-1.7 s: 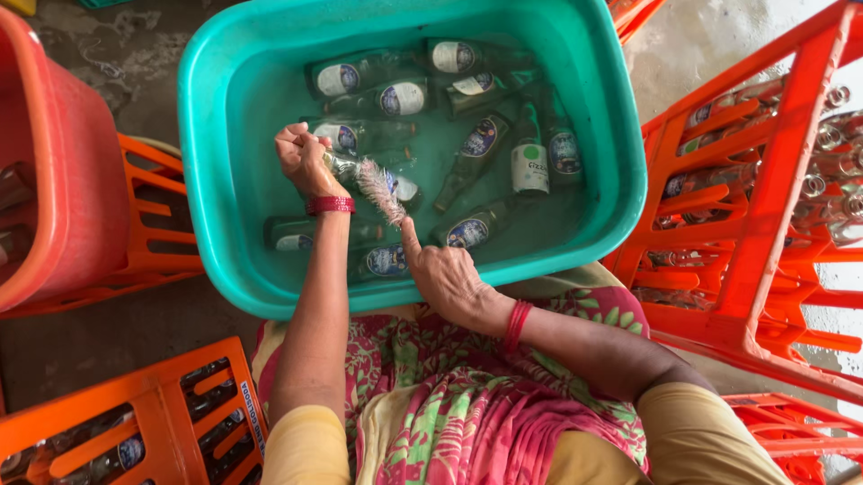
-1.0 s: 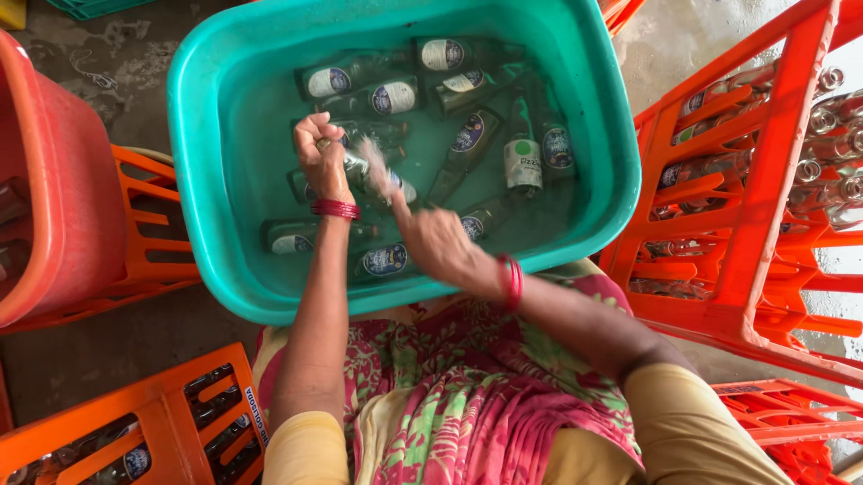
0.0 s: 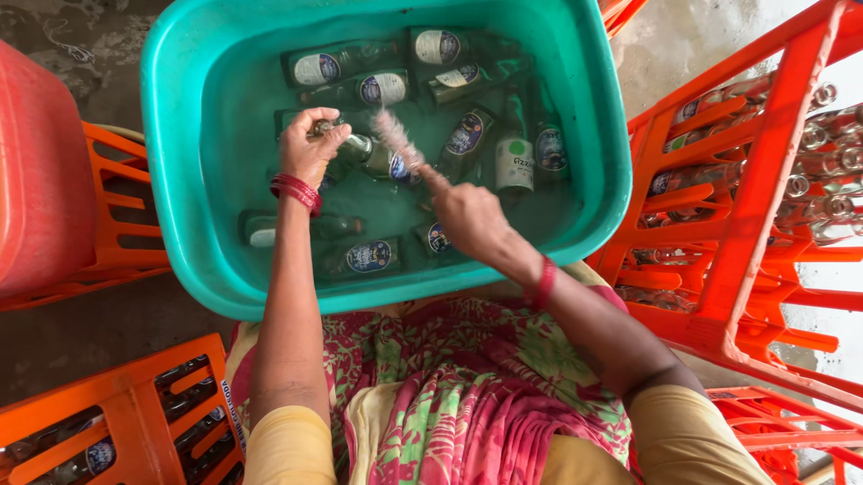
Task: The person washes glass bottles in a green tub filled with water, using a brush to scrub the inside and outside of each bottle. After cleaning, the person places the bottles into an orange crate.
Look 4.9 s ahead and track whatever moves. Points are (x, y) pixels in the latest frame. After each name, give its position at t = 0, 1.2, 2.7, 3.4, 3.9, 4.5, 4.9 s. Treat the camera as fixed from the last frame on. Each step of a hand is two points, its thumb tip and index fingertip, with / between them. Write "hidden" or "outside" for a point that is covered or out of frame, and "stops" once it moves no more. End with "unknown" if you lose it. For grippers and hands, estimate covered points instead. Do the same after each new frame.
clear glass soda bottle with blue label: (367, 152) (385, 139) (396, 133) (402, 131) (403, 132) (392, 120) (390, 131)
bottle brush with pinkish bristles: (415, 162) (404, 191) (379, 175) (374, 178) (401, 167) (397, 175) (391, 178)
left hand: (348, 130)/(336, 115) (375, 129)/(341, 119) (346, 116)/(355, 124) (350, 121)/(361, 120) (355, 120)/(363, 135) (342, 121)/(345, 141) (346, 125)/(344, 123)
right hand: (445, 200)/(431, 159) (455, 239)/(436, 189) (443, 210)/(424, 158) (437, 209)/(416, 158) (451, 205)/(437, 152) (456, 208)/(443, 161) (449, 211)/(432, 166)

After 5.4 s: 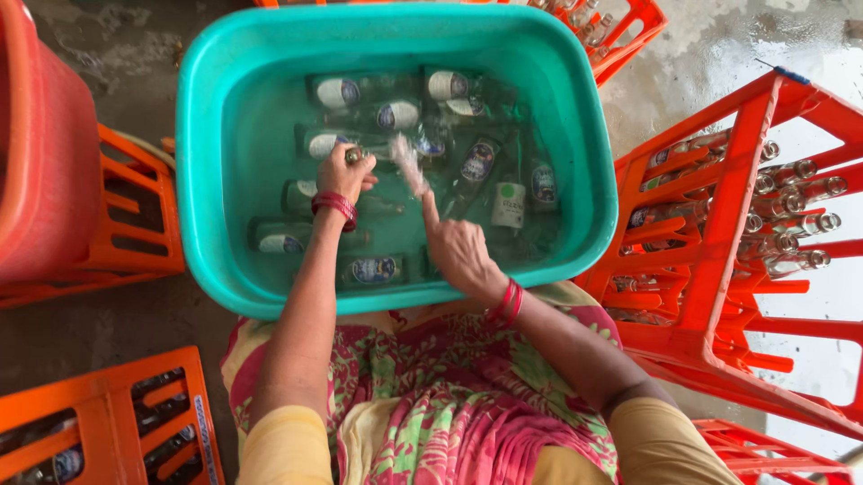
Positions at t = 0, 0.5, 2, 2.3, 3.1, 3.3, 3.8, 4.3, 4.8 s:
clear glass soda bottle with blue label: (398, 150) (409, 153) (342, 160) (391, 136) (419, 138) (423, 136) (409, 128) (322, 133) (321, 152)
bottle brush with pinkish bristles: (421, 187) (438, 160) hidden (405, 199) (405, 199) (405, 199) (405, 199) (398, 210) (372, 163)
left hand: (372, 156)/(362, 149) (366, 148)/(371, 158) (250, 115)/(254, 112) (307, 109)/(311, 101) (367, 128)/(352, 93) (377, 135)/(364, 97) (398, 137)/(387, 92) (308, 120)/(308, 114) (327, 130)/(312, 132)
right hand: (444, 230)/(434, 187) (457, 203)/(453, 164) (399, 177)/(381, 159) (425, 173)/(451, 115) (509, 130)/(476, 122) (511, 130)/(487, 118) (453, 160)/(466, 121) (426, 224)/(407, 208) (403, 198)/(379, 164)

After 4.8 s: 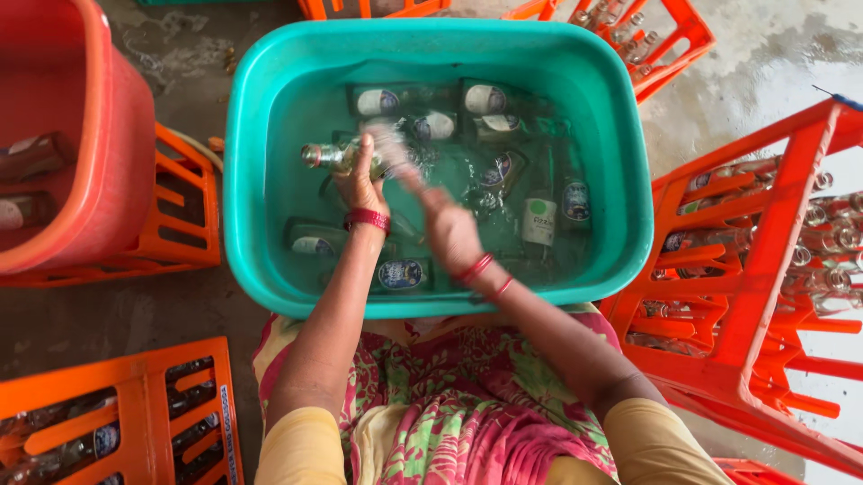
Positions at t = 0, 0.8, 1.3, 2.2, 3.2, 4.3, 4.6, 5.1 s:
clear glass soda bottle with blue label: (357, 159) (354, 152) (362, 146) (356, 157) (361, 160) (344, 149) (340, 152) (340, 160)
bottle brush with pinkish bristles: (411, 176) (420, 167) (411, 169) (419, 174) (423, 165) (438, 184) (436, 177) (427, 177)
left hand: (365, 138)/(350, 138) (338, 142)/(351, 136) (346, 140)/(352, 134) (310, 133)/(336, 116) (315, 121)/(343, 99) (309, 113)/(305, 116) (312, 112)/(292, 111) (288, 133)/(309, 130)
right hand: (434, 207)/(413, 173) (440, 211)/(420, 166) (441, 216)/(418, 167) (440, 216)/(419, 172) (444, 216)/(425, 171) (460, 228)/(442, 180) (462, 222)/(439, 178) (445, 221)/(437, 172)

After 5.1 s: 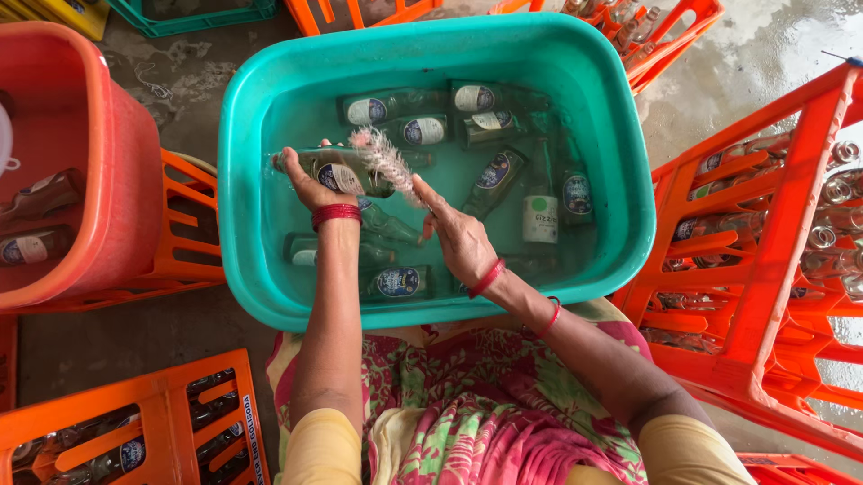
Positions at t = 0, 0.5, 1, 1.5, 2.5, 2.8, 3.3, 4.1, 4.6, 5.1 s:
clear glass soda bottle with blue label: (337, 171) (347, 163) (345, 164) (351, 159) (475, 129) (478, 122) (489, 127) (514, 130) (504, 129) (498, 129)
bottle brush with pinkish bristles: (407, 186) (393, 225) (396, 206) (406, 220) (426, 246) stops
left hand: (282, 150)/(305, 144) (283, 153)/(322, 134) (287, 163)/(318, 144) (297, 129)/(297, 110) (418, 143)/(417, 117) (420, 150)/(412, 120) (441, 163)/(412, 138) (463, 168)/(430, 144) (453, 163)/(425, 145) (445, 160)/(418, 146)
right hand: (437, 227)/(422, 179) (445, 242)/(407, 210) (438, 235)/(416, 192) (431, 210)/(430, 164) (569, 111)/(549, 96) (574, 95)/(554, 72) (588, 96)/(567, 71) (618, 96)/(589, 68) (608, 95)/(587, 66) (602, 94)/(582, 69)

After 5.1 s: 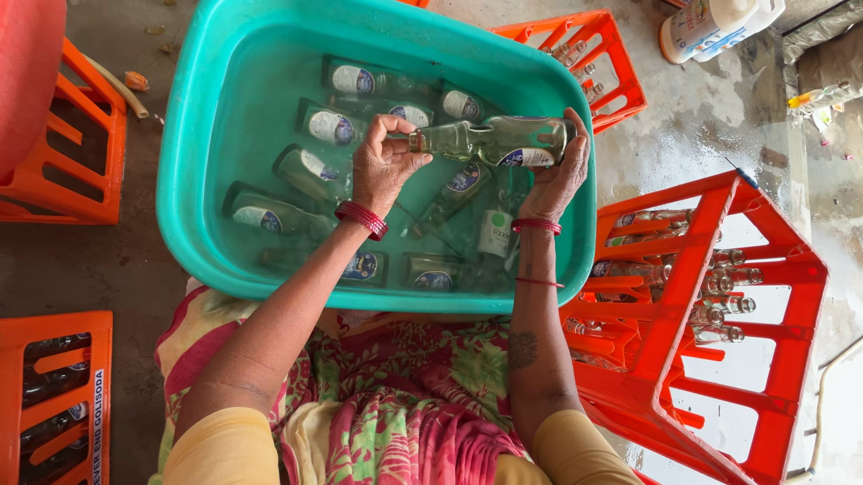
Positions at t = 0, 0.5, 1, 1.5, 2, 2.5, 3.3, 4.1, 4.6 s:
clear glass soda bottle with blue label: (489, 140) (488, 139) (488, 139) (490, 139) (488, 137) (484, 136) (461, 129) (374, 193) (402, 178)
left hand: (429, 154)/(408, 132) (428, 155)/(414, 124) (426, 154)/(412, 125) (429, 152)/(416, 121) (424, 147)/(409, 115) (419, 146)/(405, 114) (392, 126)/(384, 101) (353, 203)/(341, 184) (383, 174)/(399, 160)
right hand: (587, 138)/(571, 112) (586, 137)/(570, 112) (586, 137)/(572, 111) (587, 137)/(574, 110) (581, 135)/(569, 109) (576, 135)/(568, 111) (517, 143)/(535, 107) (384, 209)/(394, 168) (408, 199)/(402, 162)

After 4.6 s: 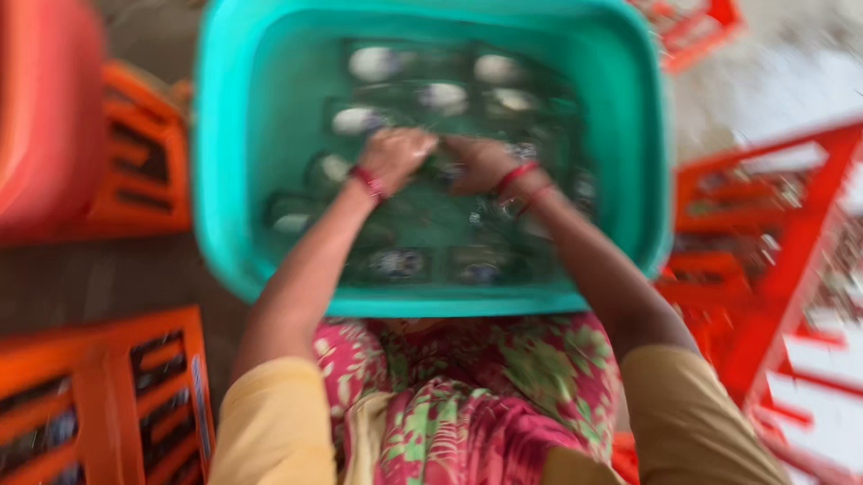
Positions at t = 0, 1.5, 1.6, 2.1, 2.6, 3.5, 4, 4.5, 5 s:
clear glass soda bottle with blue label: (442, 159) (464, 140) (459, 149) (447, 157) (439, 114) (485, 109) (498, 113) (505, 115) (508, 118)
left hand: (422, 156)/(436, 141) (446, 145)/(450, 132) (445, 157)/(446, 141) (434, 167)/(434, 175) (375, 102)/(361, 66) (404, 114)/(383, 72) (420, 121)/(393, 77) (427, 125)/(401, 81) (429, 126)/(408, 86)
right hand: (451, 180)/(441, 141) (476, 166)/(470, 126) (476, 162)/(466, 126) (454, 151)/(451, 139) (506, 134)/(509, 94) (564, 128)/(577, 77) (586, 125)/(598, 80) (596, 126)/(608, 81) (596, 130)/(614, 84)

